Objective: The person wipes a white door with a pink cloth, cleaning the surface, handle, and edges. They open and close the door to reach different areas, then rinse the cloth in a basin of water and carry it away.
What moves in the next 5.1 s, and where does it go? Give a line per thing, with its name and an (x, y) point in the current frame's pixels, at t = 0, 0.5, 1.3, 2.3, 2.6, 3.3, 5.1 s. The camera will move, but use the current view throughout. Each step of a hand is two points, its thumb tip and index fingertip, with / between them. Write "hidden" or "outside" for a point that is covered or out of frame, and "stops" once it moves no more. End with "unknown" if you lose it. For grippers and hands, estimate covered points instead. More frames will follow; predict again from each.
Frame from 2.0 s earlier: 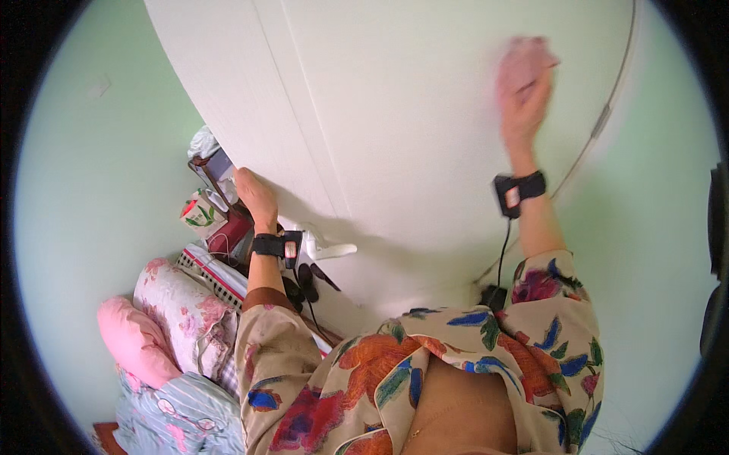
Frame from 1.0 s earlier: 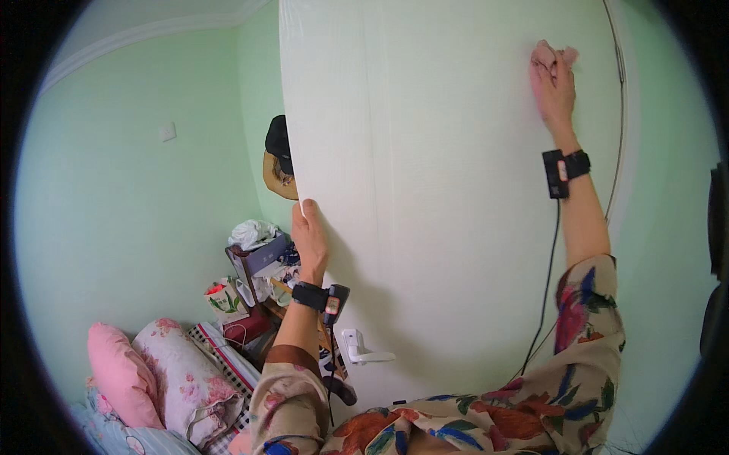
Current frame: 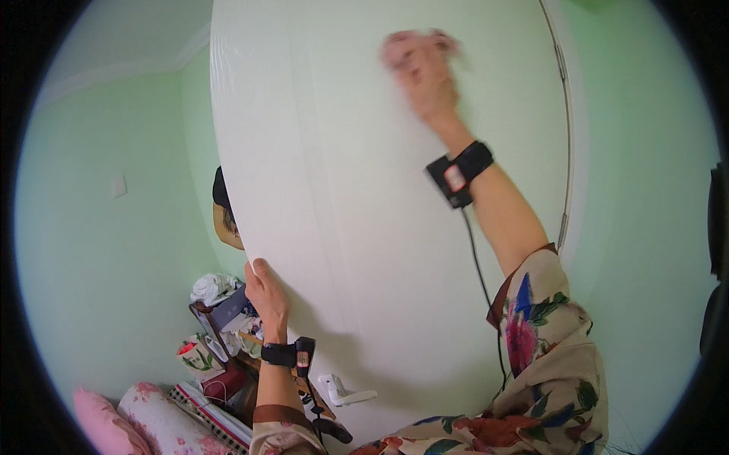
pink cloth: (412, 50) (317, 122) (486, 63) (531, 94) (462, 97) (543, 62) (628, 109)
white door: (387, 210) (389, 211) (381, 193) (392, 176) (402, 170) (398, 162) hidden
left hand: (255, 259)/(262, 265) (248, 260)/(256, 272) (243, 259)/(248, 263) (236, 256)/(240, 257) (239, 258)/(242, 255) (214, 265)/(208, 262) unknown
right hand: (401, 68)/(399, 54) (328, 147)/(330, 147) (473, 74)/(475, 66) (515, 97)/(521, 79) (468, 122)/(465, 114) (549, 69)/(545, 54) (632, 113)/(631, 96)

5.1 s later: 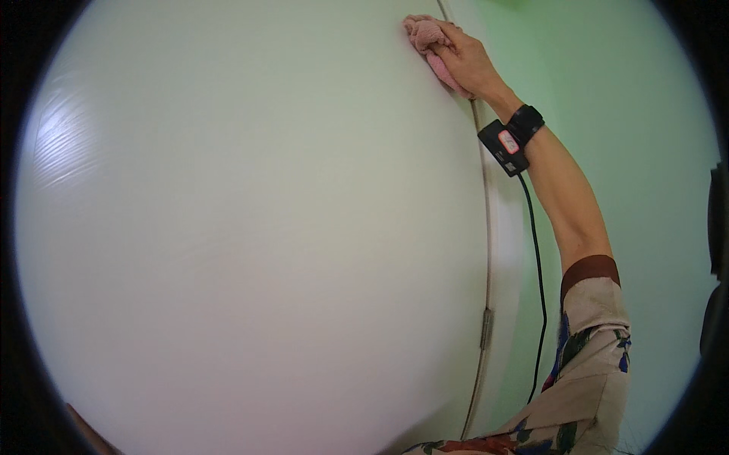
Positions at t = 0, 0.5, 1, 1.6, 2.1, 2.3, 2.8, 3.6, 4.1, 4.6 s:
pink cloth: (429, 43) (429, 106) (486, 32) (377, 79) (516, 307) (551, 136) (534, 114) (380, 403) (490, 357) (498, 190)
white door: hidden (299, 252) (314, 260) (489, 296) (457, 326) (439, 305) (443, 316) (486, 325) (462, 318) (451, 342)
right hand: (436, 43)/(430, 27) (462, 118)/(452, 97) (486, 26)/(493, 23) (385, 150)/(363, 129) (527, 309)/(527, 314) (542, 159)/(544, 141) (530, 117)/(531, 104) (396, 418)/(381, 421) (497, 351)/(496, 360) (491, 220)/(492, 207)

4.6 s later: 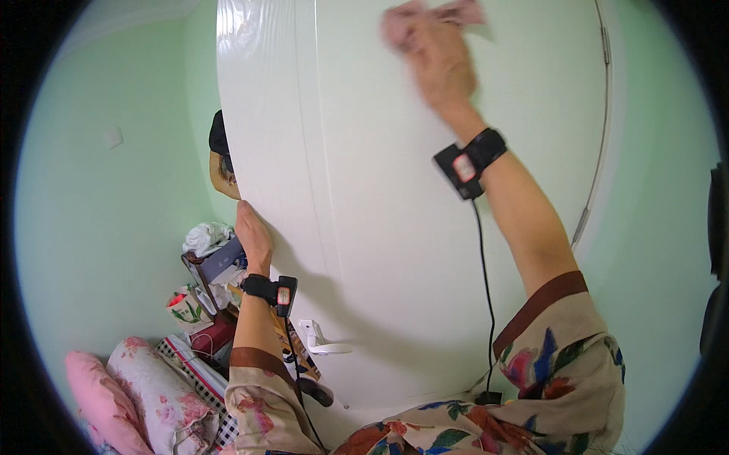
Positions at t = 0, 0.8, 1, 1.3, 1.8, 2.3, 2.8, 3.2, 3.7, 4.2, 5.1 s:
pink cloth: (419, 20) (546, 58) (560, 58) (427, 171) (520, 93) (526, 196) (498, 140) (360, 252) (324, 267) (320, 343) (379, 324)
white door: (404, 199) (409, 174) (403, 171) (409, 163) (404, 180) (406, 235) (409, 254) (421, 255) (418, 267) (415, 267) (404, 266)
left hand: (241, 203)/(252, 201) (230, 201)/(243, 202) (230, 200)/(241, 201) (229, 198)/(242, 199) (229, 197)/(232, 197) (232, 194)/(236, 194) (244, 183)/(253, 188) (246, 179)/(254, 175) (255, 175)/(260, 177) (250, 171)/(257, 166) (245, 175)/(251, 174)
right hand: (414, 49)/(415, 36) (532, 72)/(532, 63) (545, 61)/(548, 52) (431, 197)/(419, 184) (525, 119)/(518, 109) (510, 208)/(522, 192) (483, 159)/(487, 140) (378, 270)/(361, 263) (346, 286)/(331, 282) (324, 343)/(313, 338) (374, 319)/(367, 311)

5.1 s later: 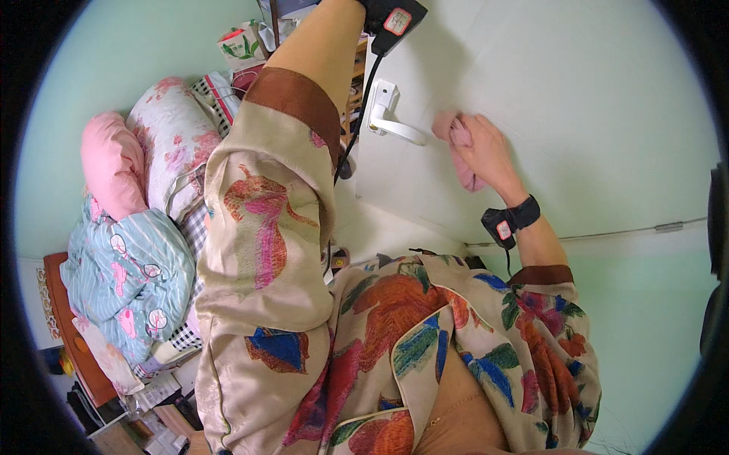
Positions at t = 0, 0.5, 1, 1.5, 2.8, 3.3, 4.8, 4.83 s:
pink cloth: (458, 146) (383, 130) (382, 129) (382, 131) (401, 108) (401, 105) (481, 158) (479, 150)
right hand: (457, 138)/(454, 123) (400, 142)/(393, 131) (393, 139)/(391, 130) (395, 141)/(393, 131) (407, 122)/(398, 110) (415, 121)/(404, 112) (475, 142)/(465, 131) (480, 139)/(469, 129)

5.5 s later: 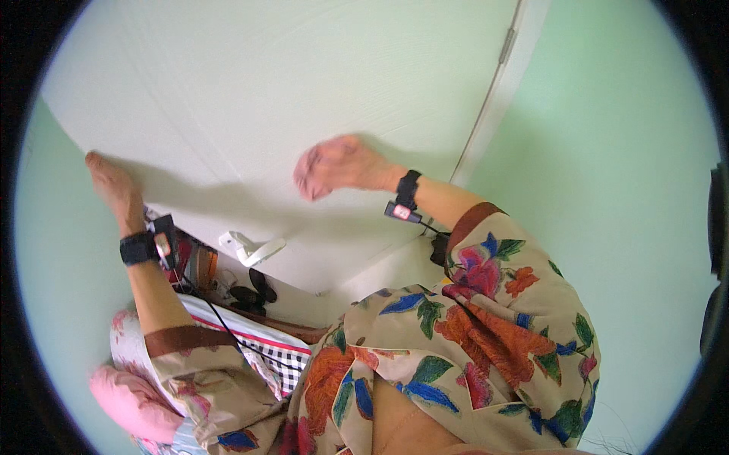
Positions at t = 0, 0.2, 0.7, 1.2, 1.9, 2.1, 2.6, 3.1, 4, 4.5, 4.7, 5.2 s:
pink cloth: (314, 168) (435, 97) (354, 122) (438, 186) (317, 137) (430, 50) (310, 95) hidden hidden hidden (85, 93) (112, 227)
white door: (296, 119) (294, 103) (300, 100) (308, 86) (309, 38) (306, 34) outside outside outside (239, 66) (216, 142) (194, 187)
left hand: (98, 160)/(93, 151) (93, 165)/(89, 158) (87, 167)/(98, 164) (81, 165)/(91, 163) (91, 149)/(107, 145) (90, 151)/(108, 144) (98, 140)/(117, 137) (100, 128)/(118, 124) (121, 89)/(117, 92) (117, 100)/(113, 94) (113, 156)/(95, 129) (84, 213)/(73, 208)
right hand: (335, 170)/(323, 165) (429, 109)/(441, 91) (366, 135)/(365, 114) (476, 151)/(486, 150) (314, 152)/(288, 137) (437, 66)/(432, 54) (342, 73)/(312, 67) unknown

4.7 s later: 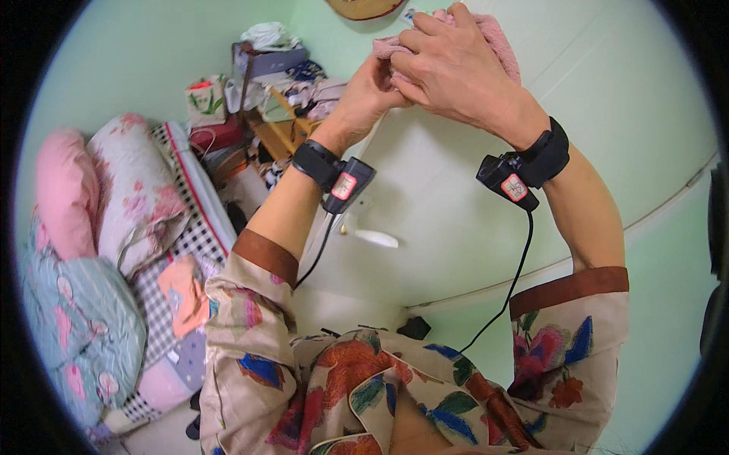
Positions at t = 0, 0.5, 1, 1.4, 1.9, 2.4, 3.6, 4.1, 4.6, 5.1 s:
pink cloth: (456, 36) (332, 107) (441, 52) (364, 149) (329, 239) (461, 176) (462, 219) (505, 227) (573, 252) (588, 287)
white door: (478, 176) (482, 200) (498, 170) (505, 180) (485, 171) (532, 191) (570, 283) (569, 280) (586, 290) (595, 273)
left hand: (420, 94)/(398, 38) (332, 69)/(307, 42) outside (385, 162)/(384, 132) (339, 223)/(343, 234) (462, 213)/(466, 194) (464, 212)/(463, 212) (510, 225)/(510, 218) (566, 259)/(578, 249) (577, 291)/(584, 292)
right hand: (404, 77)/(402, 56) (435, 131)/(415, 115) (372, 226)/(375, 216) (374, 235)/(382, 226) (396, 258)/(402, 241) (415, 299)/(426, 282) (577, 355)/(590, 357) (603, 358)/(619, 349) (611, 322)/(621, 303) (615, 342)/(627, 319)

